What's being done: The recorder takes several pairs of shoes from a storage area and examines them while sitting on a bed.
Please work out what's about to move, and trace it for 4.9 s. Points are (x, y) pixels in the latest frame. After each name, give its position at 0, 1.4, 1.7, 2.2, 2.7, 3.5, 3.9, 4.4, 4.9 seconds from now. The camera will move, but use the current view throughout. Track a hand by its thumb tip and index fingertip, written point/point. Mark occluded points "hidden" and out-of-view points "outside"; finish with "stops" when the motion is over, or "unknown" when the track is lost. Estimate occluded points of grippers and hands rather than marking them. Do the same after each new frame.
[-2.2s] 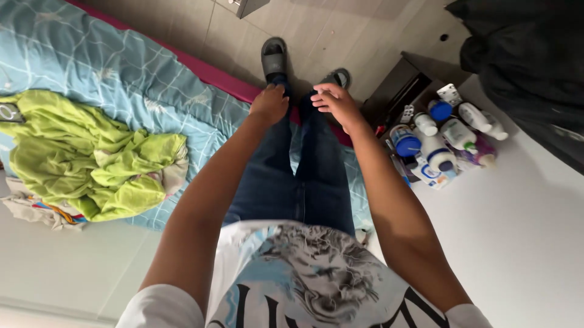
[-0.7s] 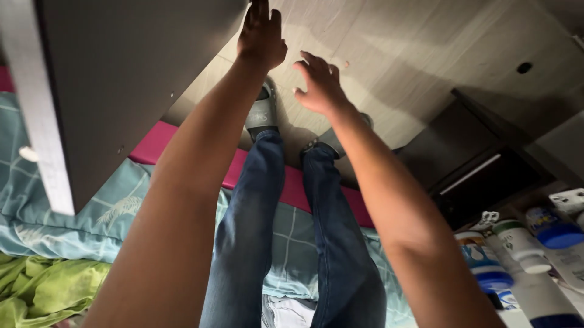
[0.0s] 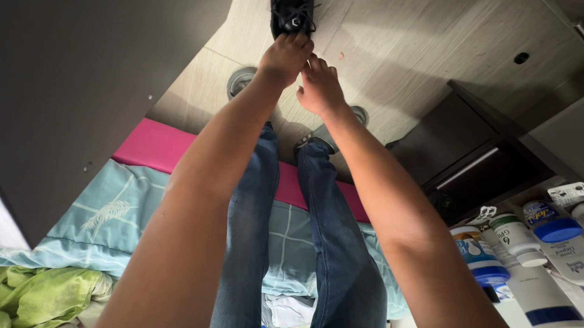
dark grey sneaker with black laces: (292, 18) (309, 107) (304, 241) hidden hidden hidden hidden hidden hidden
left hand: (296, 60)/(306, 43) (295, 159)/(303, 145) (320, 301)/(329, 279) outside unknown
right hand: (300, 89)/(302, 59) (306, 171)/(317, 142) (323, 316)/(342, 297) outside unknown

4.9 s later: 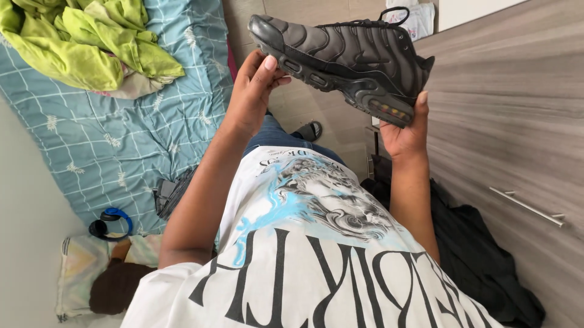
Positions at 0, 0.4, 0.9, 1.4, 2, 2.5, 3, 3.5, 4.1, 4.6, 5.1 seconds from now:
dark grey sneaker with black laces: (345, 66) (283, 31) outside outside outside outside outside outside outside outside outside
left hand: (269, 60)/(280, 60) (206, 17)/(211, 4) outside outside outside outside outside outside outside outside outside
right hand: (429, 94)/(407, 67) (344, 69)/(350, 43) (238, 41)/(273, 1) (197, 30)/outside outside outside outside outside outside outside outside

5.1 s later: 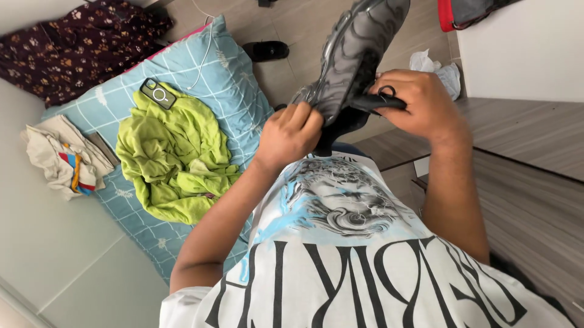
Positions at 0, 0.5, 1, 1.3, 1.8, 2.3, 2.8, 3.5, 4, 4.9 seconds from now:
dark grey sneaker with black laces: (351, 73) (333, 80) (295, 93) (309, 91) (307, 103) (370, 56) outside outside outside outside
left hand: (316, 128)/(313, 122) (327, 134)/(311, 128) (292, 116)/(274, 108) (276, 99)/(259, 98) (286, 70)/(269, 81) (322, 50)/(317, 40) (428, 23)/(429, 2) outside outside outside
right hand: (379, 114)/(375, 98) (348, 69)/(358, 70) (371, 70)/(368, 56) (391, 87)/(369, 55) (364, 97)/(374, 71) (403, 69)/(420, 33) outside outside outside outside

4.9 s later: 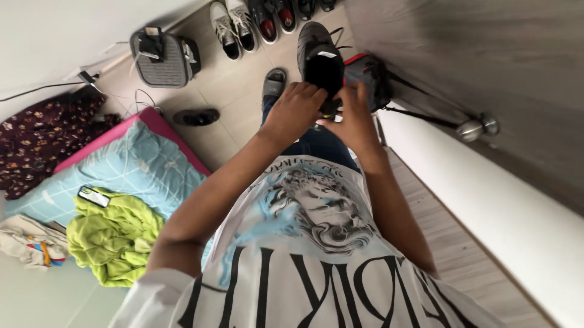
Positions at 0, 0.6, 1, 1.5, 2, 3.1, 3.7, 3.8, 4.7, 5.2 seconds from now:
dark grey sneaker with black laces: (320, 66) (324, 21) outside outside outside outside outside stops
left hand: (318, 113)/(322, 101) (321, 62)/(326, 53) (306, 43)/(311, 32) (313, 27)/(316, 18) (318, 15)/(320, 9) (326, 12)/outside (304, 83)/(301, 64) (302, 88)/(299, 71) (295, 110)/(296, 103) (275, 136)/(268, 129)
right hand: (321, 124)/(337, 99) (327, 69)/(338, 51) (314, 40)/(321, 24) (320, 28)/(323, 15) (323, 16)/(324, 0) (328, 9)/outside (332, 85)/(329, 63) (333, 88)/(331, 66) (338, 82)/(336, 60) (340, 88)/(332, 73)

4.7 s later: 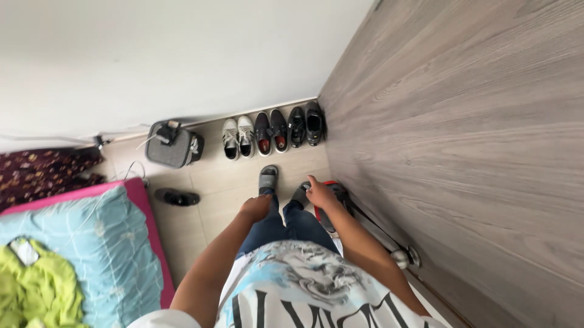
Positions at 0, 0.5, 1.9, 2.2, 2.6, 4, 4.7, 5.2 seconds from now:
dark grey sneaker with black laces: (177, 197) (177, 197) (177, 197) (177, 197) (177, 197) (177, 197) (177, 197) (189, 199)
left hand: (265, 206)/(268, 201) (240, 225)/(236, 218) (203, 260)/(203, 253) (225, 272)/(221, 265) (240, 271)/(237, 264) (186, 257)/(184, 252) (200, 212)/(198, 211) (210, 203)/(208, 198)
right hand: (306, 193)/(307, 176) (307, 198)/(302, 185) (217, 186)/(210, 181) (209, 186)/(202, 184) (201, 165)/(194, 166) (189, 230)/(184, 229) (200, 197)/(195, 195) (205, 196)/(198, 193)

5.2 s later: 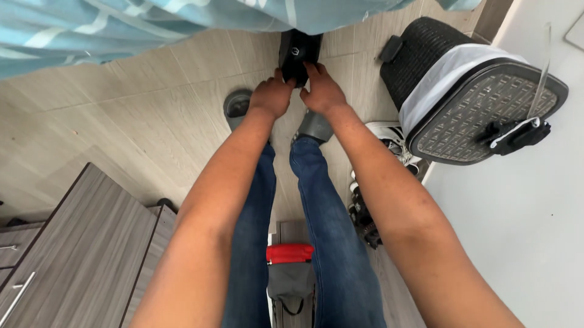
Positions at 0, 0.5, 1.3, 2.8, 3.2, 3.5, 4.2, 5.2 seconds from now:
dark grey sneaker with black laces: (298, 55) (312, 81) outside hidden hidden hidden hidden hidden
left hand: (284, 96)/(292, 82) (285, 115)/(288, 105) (267, 307)/(274, 283) unknown
right hand: (304, 91)/(307, 60) (313, 132)/(310, 101) outside/(293, 306) unknown

